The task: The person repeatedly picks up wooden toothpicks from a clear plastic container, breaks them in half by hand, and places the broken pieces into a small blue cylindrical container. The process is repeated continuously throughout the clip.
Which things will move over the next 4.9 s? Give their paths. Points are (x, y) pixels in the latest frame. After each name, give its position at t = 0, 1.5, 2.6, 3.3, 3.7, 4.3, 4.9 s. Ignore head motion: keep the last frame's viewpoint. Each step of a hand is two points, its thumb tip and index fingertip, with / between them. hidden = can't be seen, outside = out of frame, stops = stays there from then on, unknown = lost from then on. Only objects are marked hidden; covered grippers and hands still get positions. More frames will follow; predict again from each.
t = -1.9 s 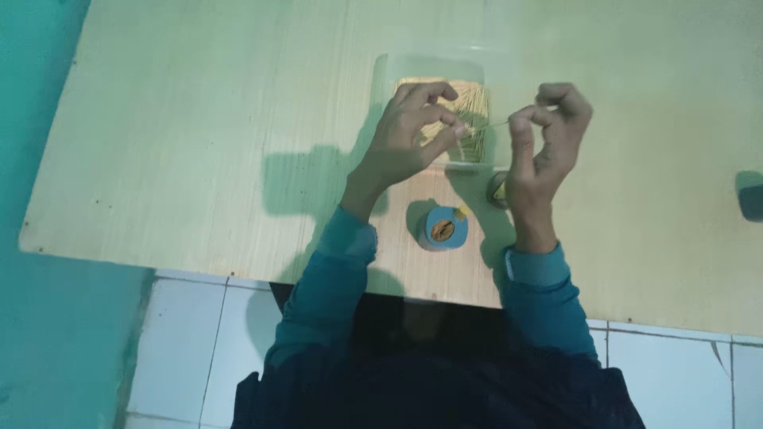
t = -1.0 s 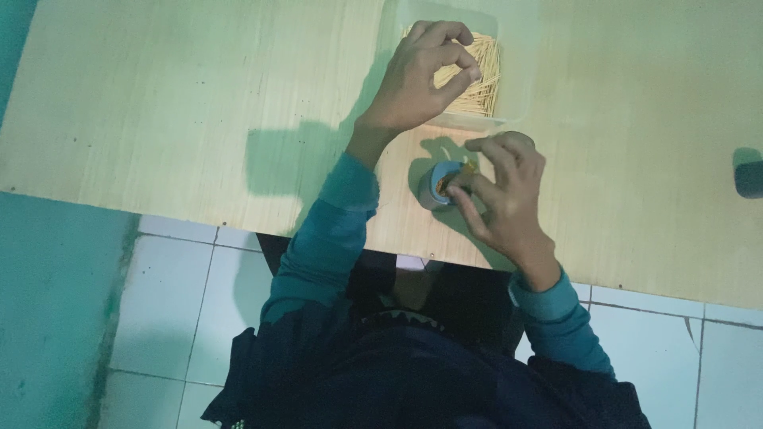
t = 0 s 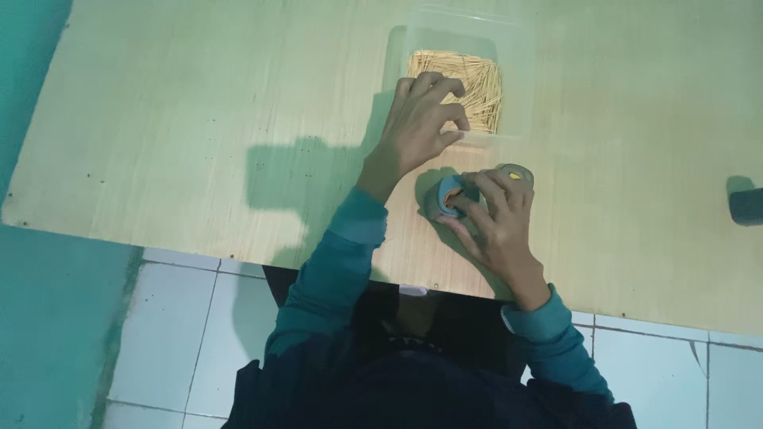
wooden toothpick: hidden hidden (483, 88) (530, 53) (532, 59) stops
left hand: (460, 130)/(461, 131) (462, 82)/(463, 78) (471, 67)/(474, 64) (511, 57)/(513, 55) (527, 64)/(528, 58) (527, 64)/(524, 72) (545, 71)/(541, 68)
right hand: (442, 215)/(453, 198) (519, 173)/(511, 170) (496, 87)/(494, 84) (552, 39)/(554, 47) (535, 62)/(535, 60) (535, 68)/(541, 59) (542, 62)/(550, 56)

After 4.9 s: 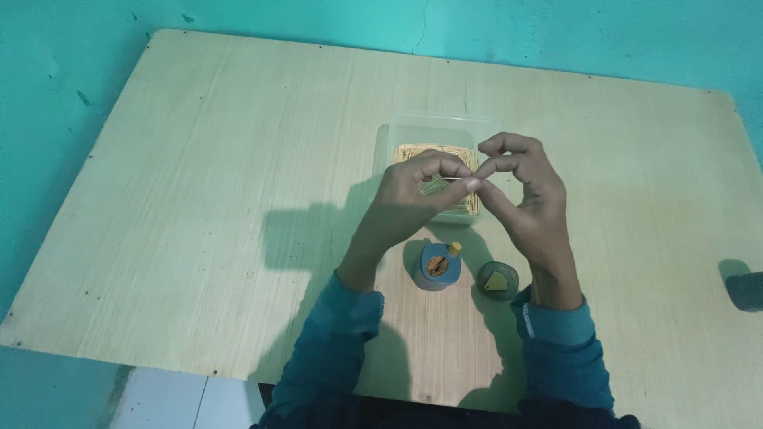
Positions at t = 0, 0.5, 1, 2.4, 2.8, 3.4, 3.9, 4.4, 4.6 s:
small blue cylindrical container: (439, 266) (439, 266) (439, 266) (447, 259) (451, 232) (449, 199) stops
wooden toothpick: (466, 179) (473, 180) (474, 180) (488, 286) (467, 274) (441, 229) (447, 235) stops
left hand: (474, 185)/(473, 181) (463, 181)/(467, 182) (459, 180)/(464, 178) (439, 290)/(434, 301) (431, 268)/(439, 260) (430, 229)/(438, 227) (448, 236)/(447, 229) (450, 238)/(447, 234) (447, 238)/(446, 237)
right hand: (472, 178)/(477, 173) (481, 180)/(479, 180) (481, 184)/(481, 180) (490, 276)/(492, 284) (467, 274)/(467, 283) (443, 227)/(436, 230) (452, 233)/(452, 234) stops

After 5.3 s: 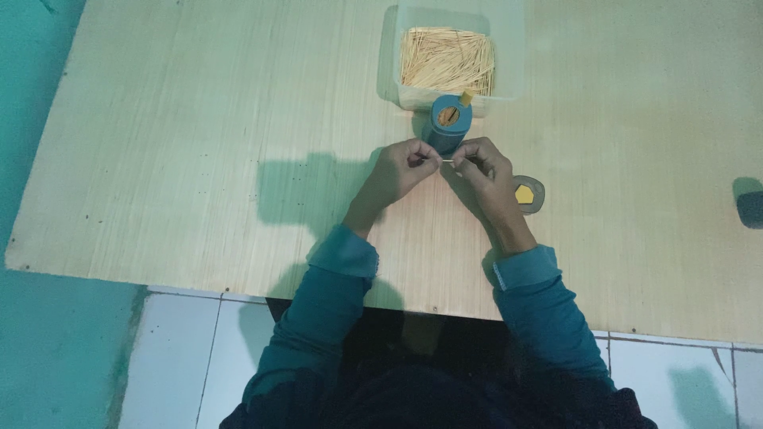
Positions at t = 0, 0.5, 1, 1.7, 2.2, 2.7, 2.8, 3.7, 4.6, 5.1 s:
wooden toothpick: (447, 161) (448, 161) (449, 155) (470, 107) (461, 120) (472, 115) (470, 116) (463, 116) stops
left hand: (443, 159)/(438, 158) (447, 162)/(442, 160) (445, 158)/(442, 155) (465, 115)/(464, 109) (460, 121)/(455, 117) (450, 119)/(451, 112) (452, 118)/(455, 113) (459, 123)/(457, 114) (442, 114)/(441, 107) (456, 118)/(455, 108)
right hand: (457, 159)/(455, 158) (455, 157)/(453, 162) (459, 153)/(458, 163) (484, 106)/(483, 112) (473, 114)/(469, 120) (475, 113)/(473, 115) (474, 115)/(471, 113) (474, 116)/(474, 119) (475, 114)/(475, 117) (482, 110)/(476, 125)

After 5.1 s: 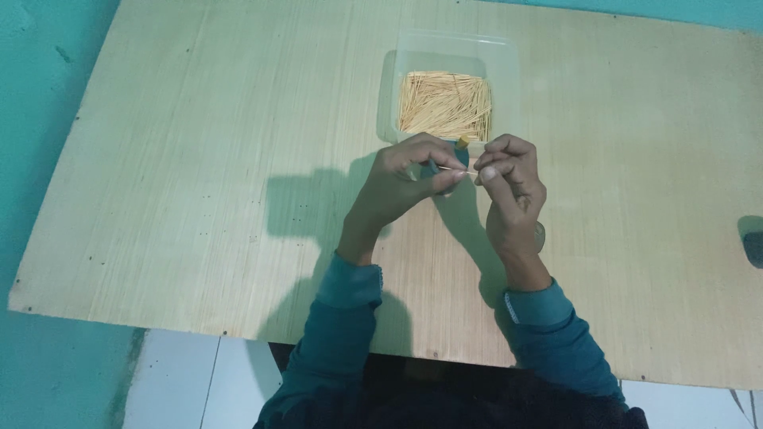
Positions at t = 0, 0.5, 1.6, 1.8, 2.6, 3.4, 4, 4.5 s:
left hand: (462, 178)/(462, 167) (459, 178)/(457, 172) (461, 166)/(462, 161) (461, 165)/(462, 161) (473, 177)/(475, 156) (465, 172)/(465, 163) (457, 165)/(457, 165) (469, 167)/(469, 157)
right hand: (488, 168)/(482, 180) (477, 169)/(471, 172) (473, 167)/(473, 163) (474, 165)/(474, 163) (478, 162)/(478, 158) (485, 165)/(486, 166) (480, 163)/(477, 166) (481, 161)/(480, 164)

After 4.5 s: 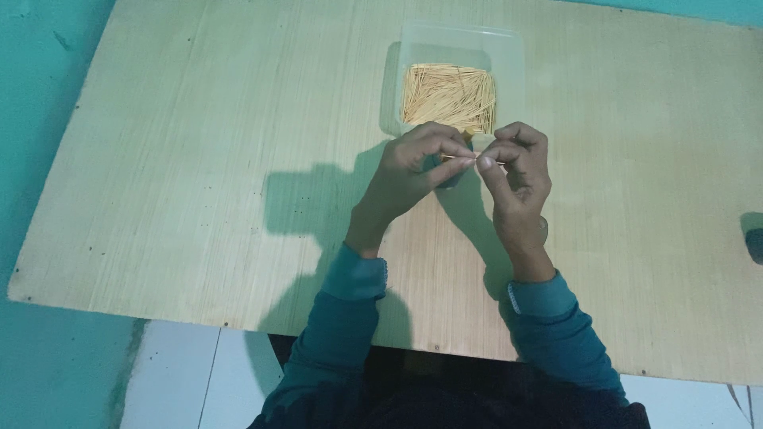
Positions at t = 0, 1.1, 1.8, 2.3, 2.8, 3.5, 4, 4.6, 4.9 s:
wooden toothpick: (475, 158) (473, 157) (478, 154) (473, 149) (458, 161) hidden hidden hidden hidden
left hand: (473, 163)/(473, 152) (470, 161)/(470, 151) (466, 161)/(466, 153) (446, 168)/(443, 135) (460, 180)/(441, 145) (456, 186)/(445, 143) (455, 174)/(445, 144) (462, 187)/(447, 147) (459, 187)/(446, 146)
right hand: (485, 157)/(484, 160) (483, 158)/(480, 160) (501, 152)/(496, 156) (492, 146)/(492, 147) (463, 156)/(468, 160) (451, 157)/(457, 166) (451, 160)/(455, 167) (471, 155)/(464, 163) (463, 160)/(457, 170)

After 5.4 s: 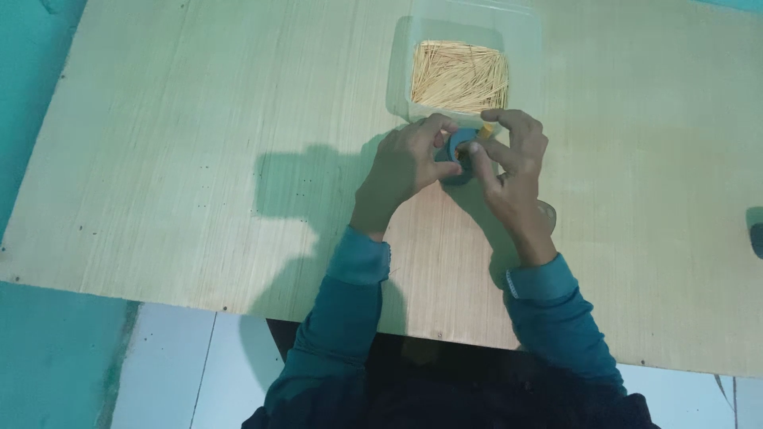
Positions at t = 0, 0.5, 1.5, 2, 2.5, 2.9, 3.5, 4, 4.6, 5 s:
wooden toothpick: hidden hidden hidden hidden hidden hidden (469, 76) (485, 114) (486, 133) (497, 125)
left hand: (465, 171)/(455, 130) (468, 174)/(455, 129) (462, 172)/(456, 130) (466, 164)/(456, 128) (445, 108)/(447, 107) (445, 108)/(446, 106) (443, 108)/(445, 109) (486, 140)/(484, 118) (486, 134)/(485, 133) (466, 122)/(471, 116)
right hand: (475, 143)/(466, 156) (473, 138)/(470, 156) (483, 138)/(474, 153) (505, 129)/(488, 135) (483, 87)/(489, 73) (473, 98)/(461, 93) (470, 78)/(475, 82) (494, 118)/(493, 119) (490, 134)/(495, 130) (520, 126)/(520, 129)

